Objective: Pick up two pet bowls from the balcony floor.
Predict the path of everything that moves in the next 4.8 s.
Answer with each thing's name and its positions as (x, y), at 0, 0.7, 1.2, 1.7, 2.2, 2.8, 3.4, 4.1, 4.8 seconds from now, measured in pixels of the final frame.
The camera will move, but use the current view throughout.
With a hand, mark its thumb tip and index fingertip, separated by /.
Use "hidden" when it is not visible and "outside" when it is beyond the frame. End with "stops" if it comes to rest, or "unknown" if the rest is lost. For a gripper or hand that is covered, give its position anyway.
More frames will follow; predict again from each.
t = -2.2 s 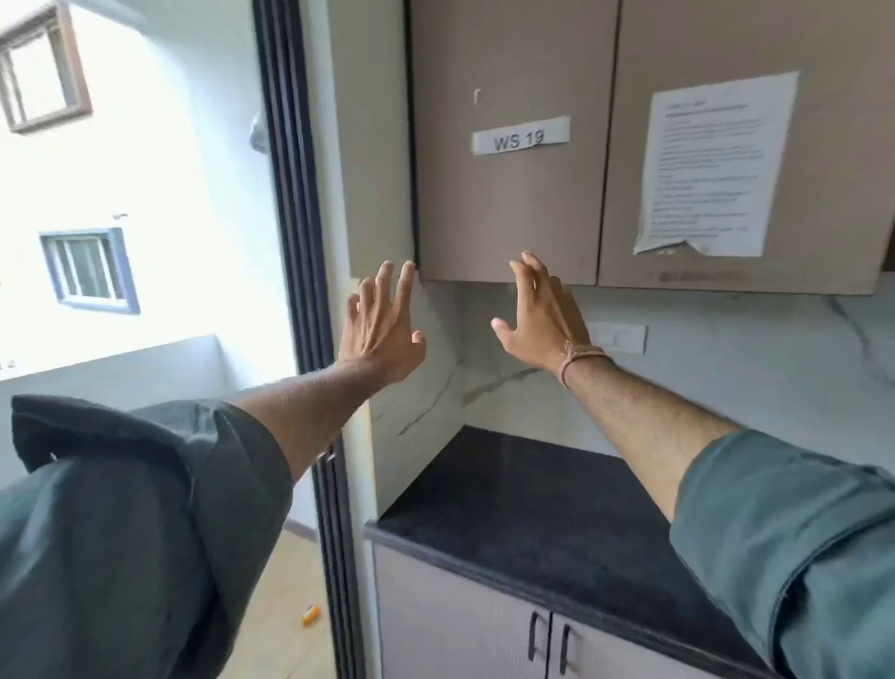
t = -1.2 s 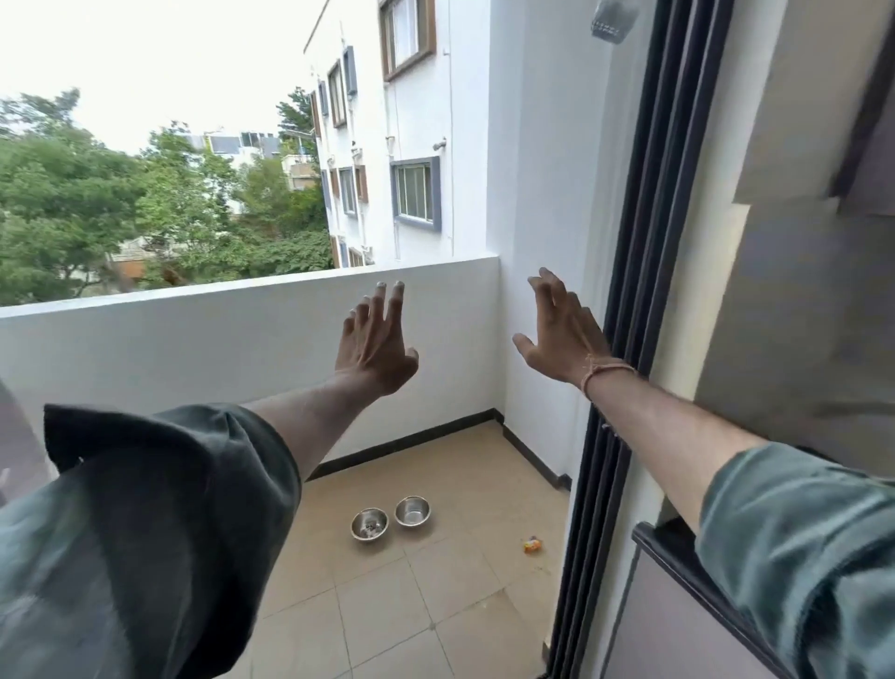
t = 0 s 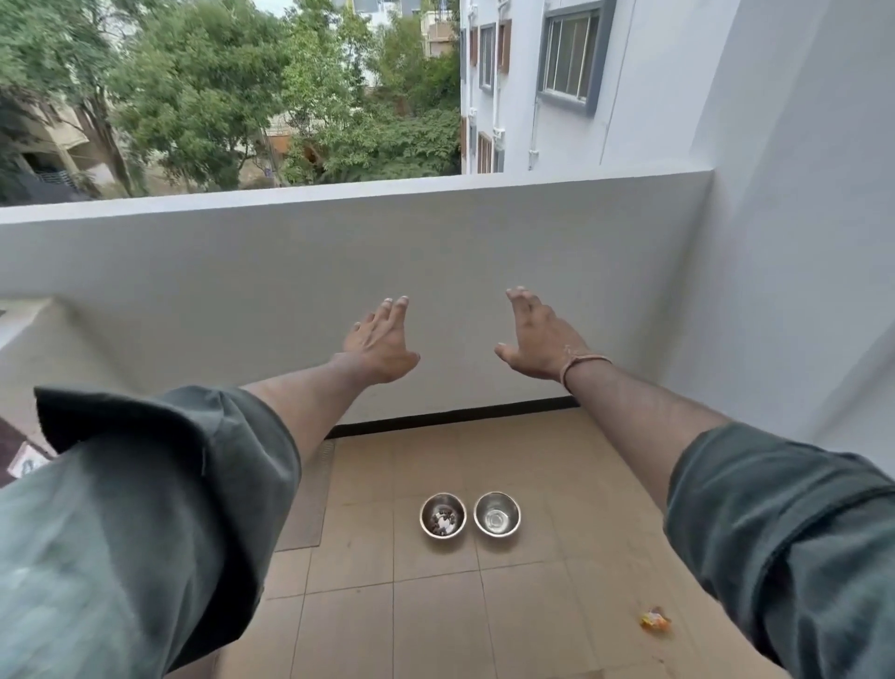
steel pet bowl with kibble: (443, 515) (443, 515) (443, 515) (443, 515) (442, 508) (442, 424) (444, 308) (479, 188) (588, 157)
empty steel pet bowl: (496, 514) (496, 514) (496, 514) (496, 514) (492, 507) (490, 429) (499, 310) (555, 181) (640, 146)
left hand: (416, 351)/(401, 295) (427, 358)/(422, 337) (435, 448)/(426, 437) (432, 518)/(414, 516) (429, 524)/(428, 519) (428, 437)/(428, 432) (431, 324)/(430, 320) (443, 186)/(448, 190) (542, 140)/(546, 149)
right hand: (499, 346)/(513, 292) (476, 356)/(485, 336) (480, 438)/(486, 424) (501, 504)/(512, 492) (511, 514)/(511, 511) (509, 439)/(508, 436) (517, 321)/(518, 321) (593, 186)/(591, 190) (701, 165)/(705, 175)

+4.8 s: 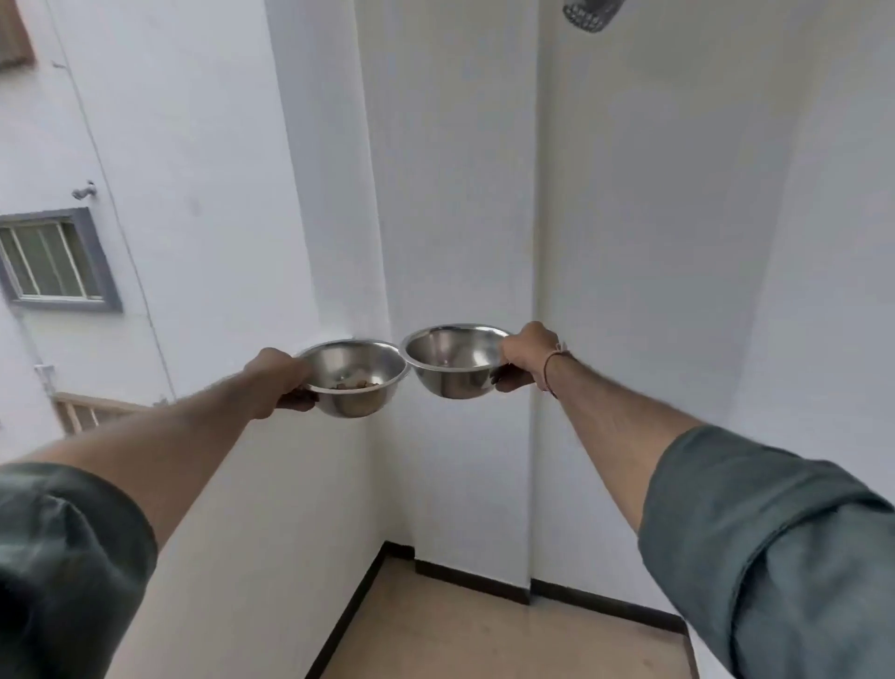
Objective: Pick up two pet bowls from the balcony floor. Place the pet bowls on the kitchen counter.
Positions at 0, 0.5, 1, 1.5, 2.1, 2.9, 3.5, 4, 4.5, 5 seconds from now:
steel pet bowl with kibble: (351, 377) (570, 374) outside outside outside outside outside outside outside outside
empty steel pet bowl: (459, 358) (754, 393) outside outside hidden outside outside outside outside outside
left hand: (301, 381)/(307, 387) (512, 371)/(523, 379) (823, 451)/(836, 471) outside outside outside outside outside outside outside
right hand: (507, 357)/(503, 361) (852, 400)/(845, 400) outside unknown

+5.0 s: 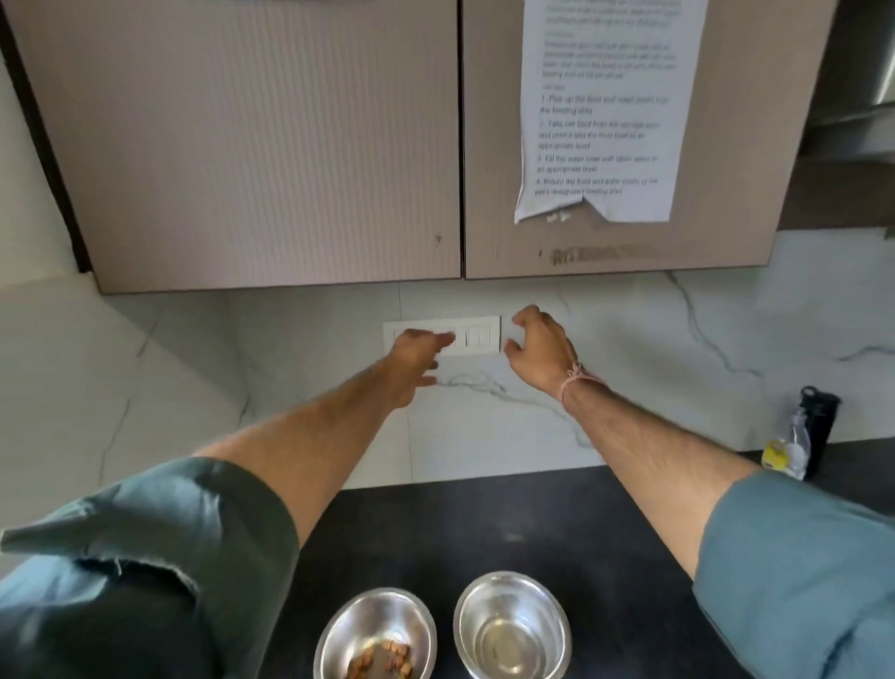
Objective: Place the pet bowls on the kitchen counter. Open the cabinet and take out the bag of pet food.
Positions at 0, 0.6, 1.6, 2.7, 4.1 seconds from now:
cabinet door with instruction sheet: (636, 126) (669, 79) outside outside (833, 109)
cabinet door labeled WS 19: (252, 137) (252, 137) (252, 137) (252, 137) (274, 58)
left hand: (452, 336)/(440, 340) (456, 265)/(499, 276) (780, 297)/(860, 302) outside (390, 277)/(402, 279)
right hand: (509, 341)/(519, 323) (534, 229)/(556, 220) (778, 255)/outside outside (470, 273)/(480, 243)

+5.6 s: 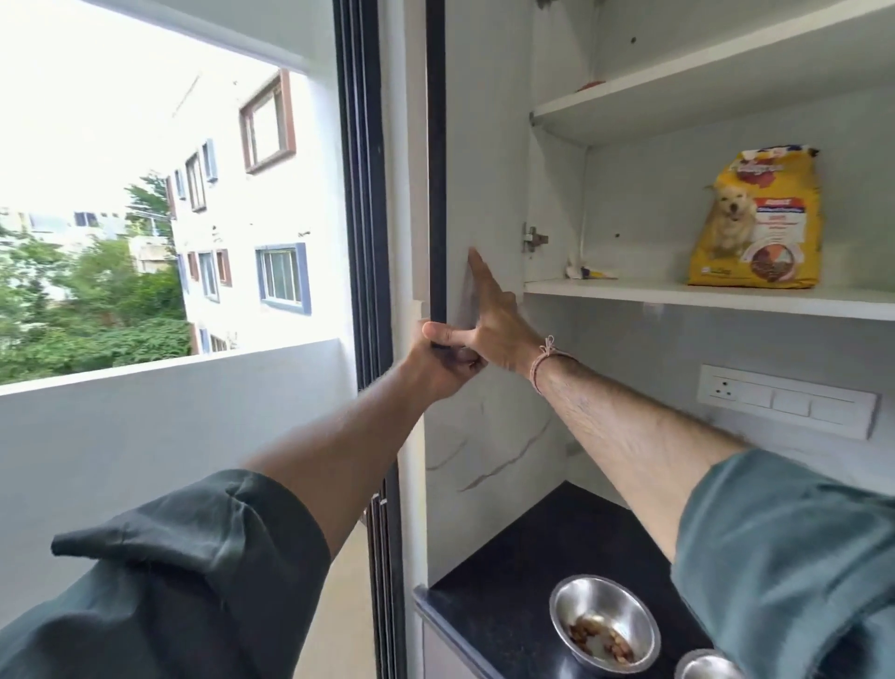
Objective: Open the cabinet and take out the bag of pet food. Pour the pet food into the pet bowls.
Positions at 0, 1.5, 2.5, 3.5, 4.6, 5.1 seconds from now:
cabinet door labeled WS 19: (480, 154) (476, 285) stops
yellow pet food bag: (759, 221) (759, 221) (748, 218) (649, 332) hidden hidden
left hand: (444, 335)/(477, 327) (607, 293)/(612, 293) (728, 269)/(731, 253) (612, 392)/(615, 357) unknown
right hand: (420, 326)/(472, 246) (640, 280)/(669, 265) (759, 274)/(767, 261) (644, 396)/(654, 368) (587, 516)/(615, 488) unknown

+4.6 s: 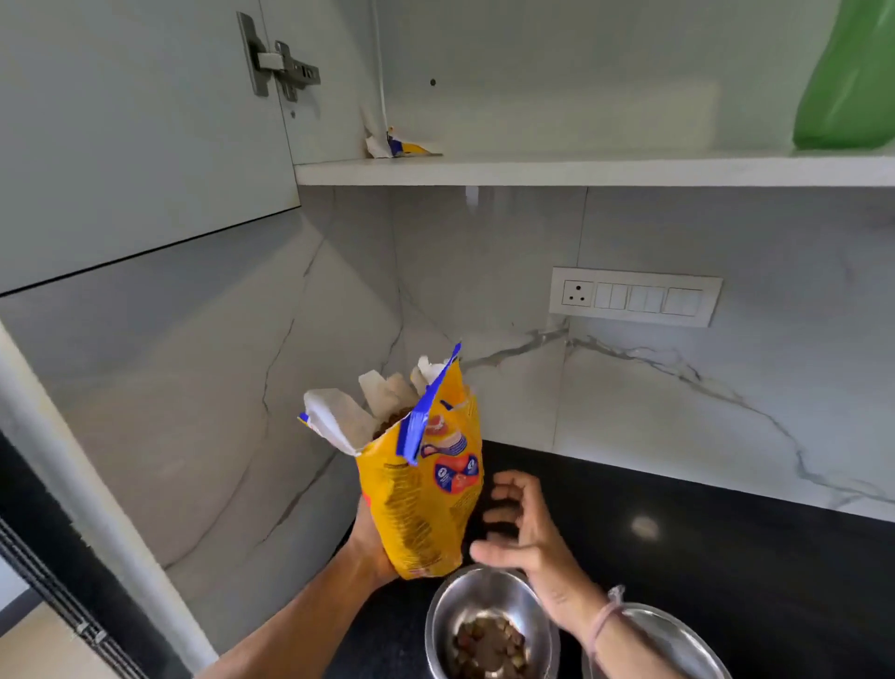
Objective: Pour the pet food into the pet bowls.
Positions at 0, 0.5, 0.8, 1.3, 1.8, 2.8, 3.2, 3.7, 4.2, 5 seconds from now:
yellow pet food bag: hidden hidden (432, 476) (406, 499) (380, 556) (360, 580) (368, 572) (374, 569) (374, 566) (381, 567)

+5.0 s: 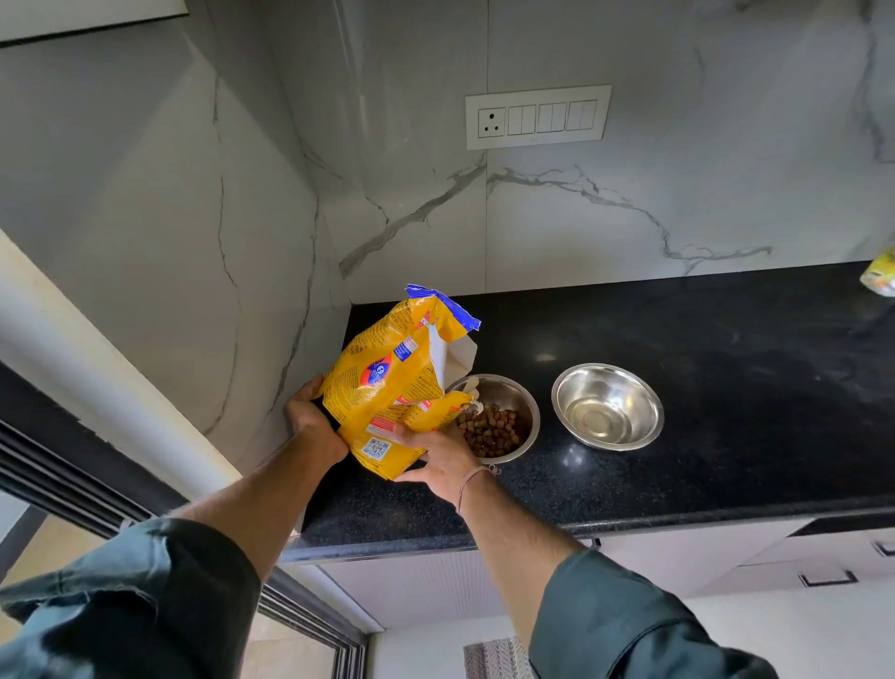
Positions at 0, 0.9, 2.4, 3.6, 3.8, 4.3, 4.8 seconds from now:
left hand: (313, 382)/(336, 375) (324, 380)/(350, 372) (328, 374)/(354, 370) stops

